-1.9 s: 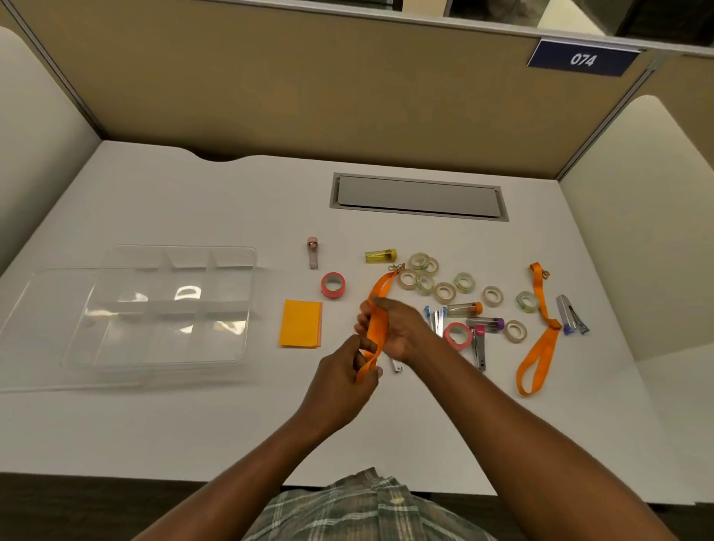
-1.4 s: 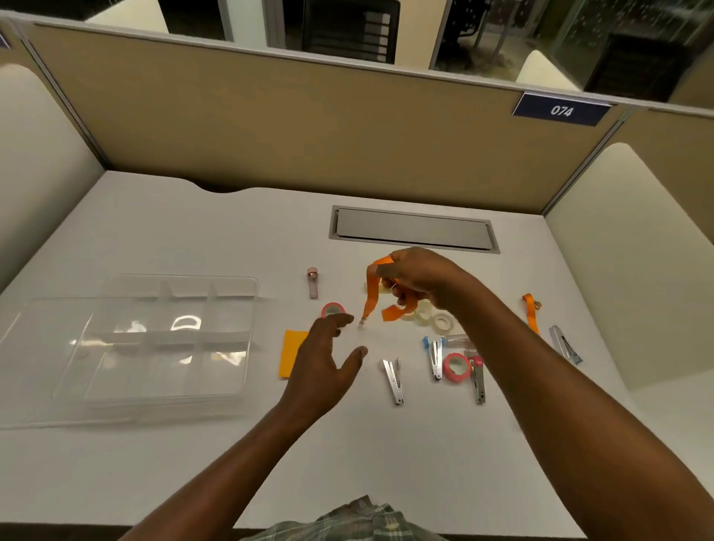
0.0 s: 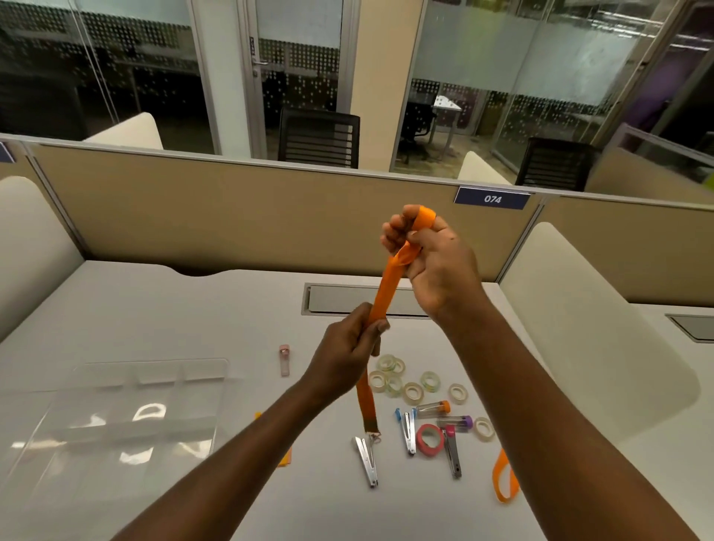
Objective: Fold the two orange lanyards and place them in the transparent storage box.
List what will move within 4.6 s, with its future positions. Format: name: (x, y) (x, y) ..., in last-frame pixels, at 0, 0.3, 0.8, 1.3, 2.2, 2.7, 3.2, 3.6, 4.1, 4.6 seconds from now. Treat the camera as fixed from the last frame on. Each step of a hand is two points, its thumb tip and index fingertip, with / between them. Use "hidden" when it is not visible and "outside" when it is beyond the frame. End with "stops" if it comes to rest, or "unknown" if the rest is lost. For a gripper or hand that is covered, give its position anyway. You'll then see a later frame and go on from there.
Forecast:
orange lanyard: (385, 292) (374, 324) (407, 312) (435, 419) (489, 502) (482, 498) (475, 495) (462, 509) (500, 448) (506, 343)
orange lanyard: (504, 477) (504, 477) (504, 477) (504, 477) (504, 477) (504, 477) (566, 432) (561, 424) (633, 370) (629, 361)
left hand: (386, 326)/(388, 331) (374, 324)/(372, 323) (402, 368)/(405, 378) (415, 381)/(416, 392) (473, 453)/(488, 460) (485, 440)/(492, 448) (482, 448)/(476, 456) (470, 457)/(465, 468) (510, 402)/(511, 410) (521, 321)/(512, 305)
right hand: (410, 241)/(396, 224) (387, 331)/(387, 353) (401, 318)/(387, 318) (418, 371)/(414, 418) (485, 459)/(477, 479) (498, 469)/(490, 461) (523, 432)/(524, 415) (533, 414)/(526, 408) (577, 323)/(567, 335) (539, 323)/(518, 320)

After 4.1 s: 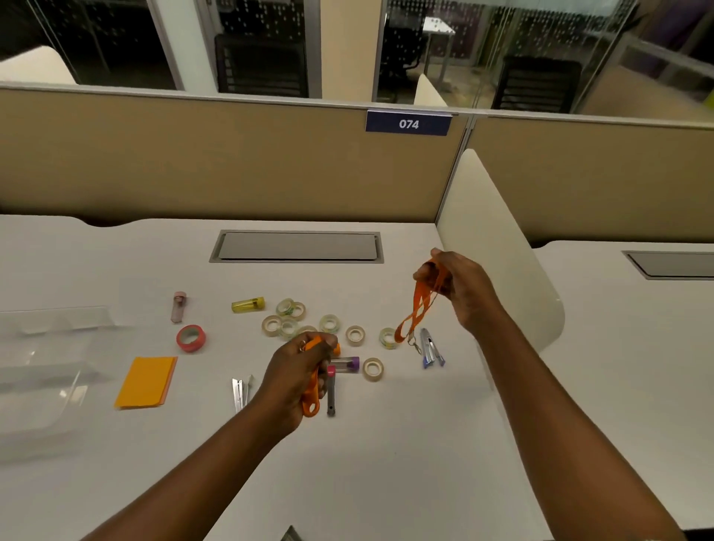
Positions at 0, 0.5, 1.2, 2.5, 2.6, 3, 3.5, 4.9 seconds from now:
orange lanyard: (311, 385) (298, 273) (105, 281) (62, 414) (60, 409) (50, 413) (82, 457) (64, 378)
orange lanyard: (422, 297) (352, 276) (146, 292) (161, 305) (150, 314) (144, 361) (108, 423) (70, 376)
left hand: (334, 338)/(334, 347) (313, 248)/(312, 230) (124, 270)/(133, 279) (137, 362)/(155, 369) (137, 358)/(148, 366) (111, 343)/(113, 344) (92, 376)/(99, 394) (67, 371)/(51, 376)
right hand: (433, 253)/(423, 267) (328, 248)/(310, 246) (69, 325)/(51, 313) (115, 270)/(98, 258) (135, 304)/(125, 304) (107, 347)/(109, 381) (69, 401)/(72, 420) (48, 432)/(54, 410)

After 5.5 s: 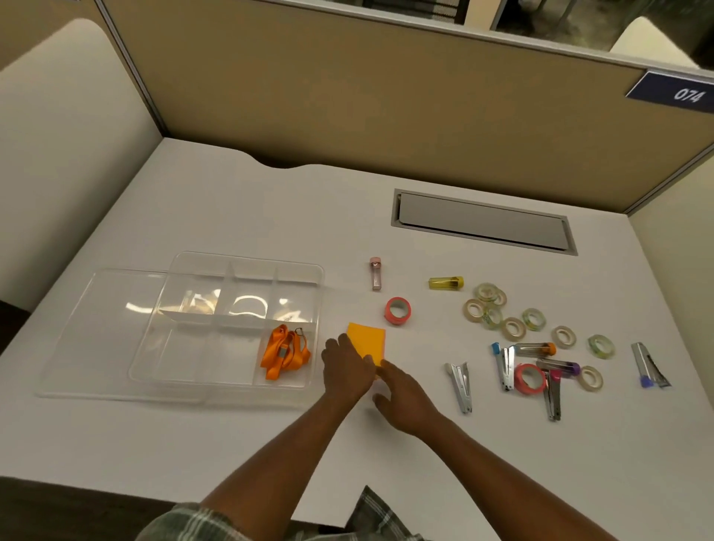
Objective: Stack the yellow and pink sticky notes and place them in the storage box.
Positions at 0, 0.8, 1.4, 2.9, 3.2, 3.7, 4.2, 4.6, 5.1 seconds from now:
yellow and pink sticky notes: (366, 344) (449, 352) (476, 354) (398, 323) (393, 345) (384, 372) (376, 352) (237, 338) (245, 346)
left hand: (369, 354)/(347, 337) (432, 350)/(428, 349) (459, 358)/(454, 358) (357, 328)/(360, 330) (373, 343)/(376, 337) (366, 378)/(366, 356) (343, 357)/(348, 351) (205, 350)/(212, 342) (223, 352)/(223, 347)
right hand: (375, 392)/(374, 363) (484, 346)/(475, 341) (519, 350)/(511, 344) (427, 325)/(420, 317) (413, 346)/(413, 325) (399, 380)/(393, 368) (392, 355)/(389, 345) (298, 397)/(299, 368) (307, 393)/(308, 382)

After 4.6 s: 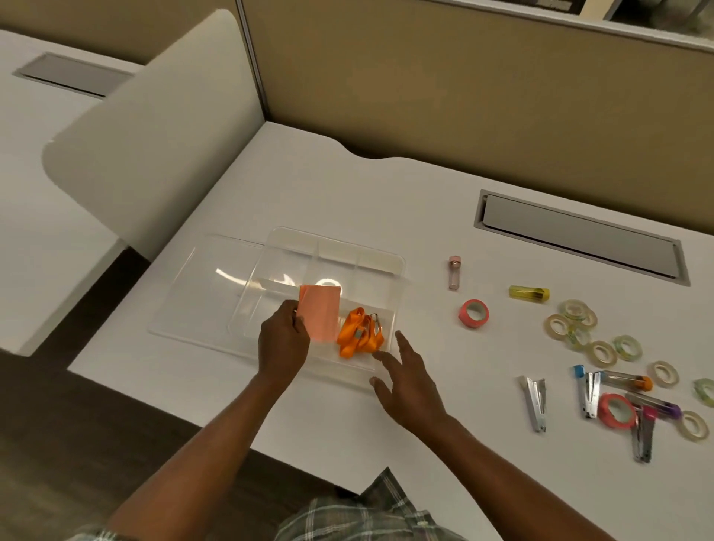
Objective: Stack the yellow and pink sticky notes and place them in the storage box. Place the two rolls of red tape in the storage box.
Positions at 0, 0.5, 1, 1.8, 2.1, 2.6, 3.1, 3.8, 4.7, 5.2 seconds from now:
yellow and pink sticky notes: (319, 312) (324, 321) (360, 343) (393, 351) (373, 357) stops
red tape roll: (473, 313) (473, 313) (473, 313) (473, 313) (473, 313) (473, 313) (489, 316) (515, 322) (321, 317) (326, 337)
red tape roll: (617, 411) (617, 411) (617, 411) (617, 411) (617, 411) (611, 410) (604, 410) (569, 357) (333, 297) (332, 310)
transparent storage box: (320, 303) (326, 306) (355, 316) (374, 324) stops
left hand: (294, 318)/(299, 312) (307, 323)/(306, 318) (354, 342)/(345, 324) (388, 345)/(384, 330) (469, 354)/(463, 335) (498, 345)/(520, 317) (485, 330)/(499, 306) (522, 324)/(515, 312) (332, 330)/(316, 299) (330, 343)/(311, 294)
right hand: (372, 378)/(374, 351) (380, 376)/(380, 366) (408, 394)/(411, 384) (423, 405)/(426, 383) (462, 400)/(467, 375) (603, 421)/(614, 390) (634, 421)/(617, 392) (578, 349)/(570, 340) (331, 301)/(331, 289) (326, 332)/(328, 315)

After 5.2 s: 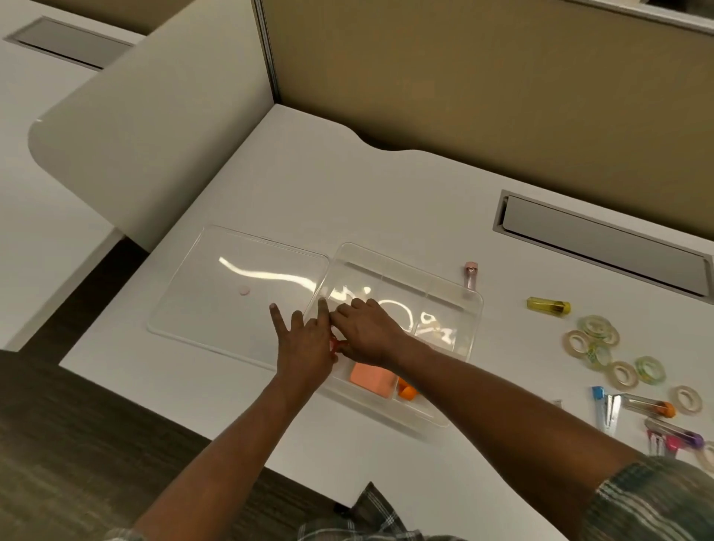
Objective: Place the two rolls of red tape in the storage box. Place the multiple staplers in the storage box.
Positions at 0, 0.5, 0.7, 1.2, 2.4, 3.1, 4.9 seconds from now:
red tape roll: (342, 318) (340, 331) stops
silver stapler with white tip: (553, 420) (553, 420) (553, 420) (553, 420) (545, 417) (480, 343) hidden
silver stapler with light blue tip: (607, 409) (607, 409) (607, 409) (607, 409) (588, 413) (518, 348) hidden
left hand: (337, 351)/(319, 298) (362, 335)/(347, 310) (415, 341)/(411, 318) (554, 428)/(540, 397) (556, 408)/(548, 400) (482, 329)/(499, 332) (495, 292)/(486, 299)
right hand: (333, 340)/(335, 321) (363, 337)/(359, 304) (424, 349)/(424, 322) (584, 425)/(588, 408) (586, 412)/(595, 385) (530, 328)/(511, 330) (502, 310)/(487, 311)

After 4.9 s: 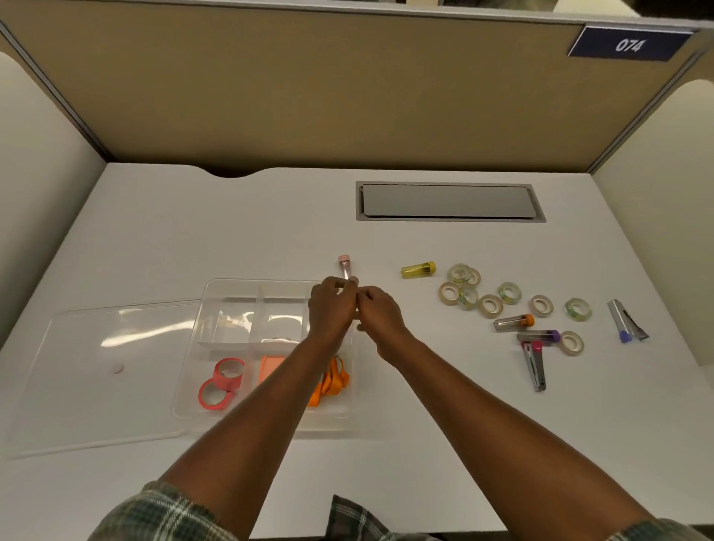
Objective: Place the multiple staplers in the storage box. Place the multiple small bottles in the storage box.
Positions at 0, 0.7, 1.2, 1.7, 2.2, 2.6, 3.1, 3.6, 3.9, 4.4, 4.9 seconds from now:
silver stapler with pink tip: (535, 366) (535, 352) (524, 360) (517, 364) (498, 368) (450, 358) (346, 331) (315, 299) (328, 301) hidden hidden
silver stapler with purple tip: (626, 321) (626, 321) (626, 321) (626, 321) (623, 316) (586, 294) (396, 309) (331, 305) (335, 304) hidden hidden
left hand: (350, 278)/(350, 286) (504, 342)/(495, 349) (541, 339)/(539, 347) (541, 346)/(530, 355) (521, 351)/(510, 359) (472, 338)/(462, 347) (340, 315)/(347, 313) (325, 310)/(311, 297) (332, 309)/(319, 298) (357, 285)/(343, 271) (370, 268)/(351, 267)
right hand: (358, 292)/(351, 297) (535, 365)/(553, 344) (542, 357)/(530, 351) (621, 339)/(636, 315) (627, 330)/(637, 329) (607, 287)/(623, 278) (394, 287)/(379, 285) (333, 302)/(334, 295) (332, 298)/(338, 291) (379, 277)/(389, 274) (414, 272)/(417, 258)

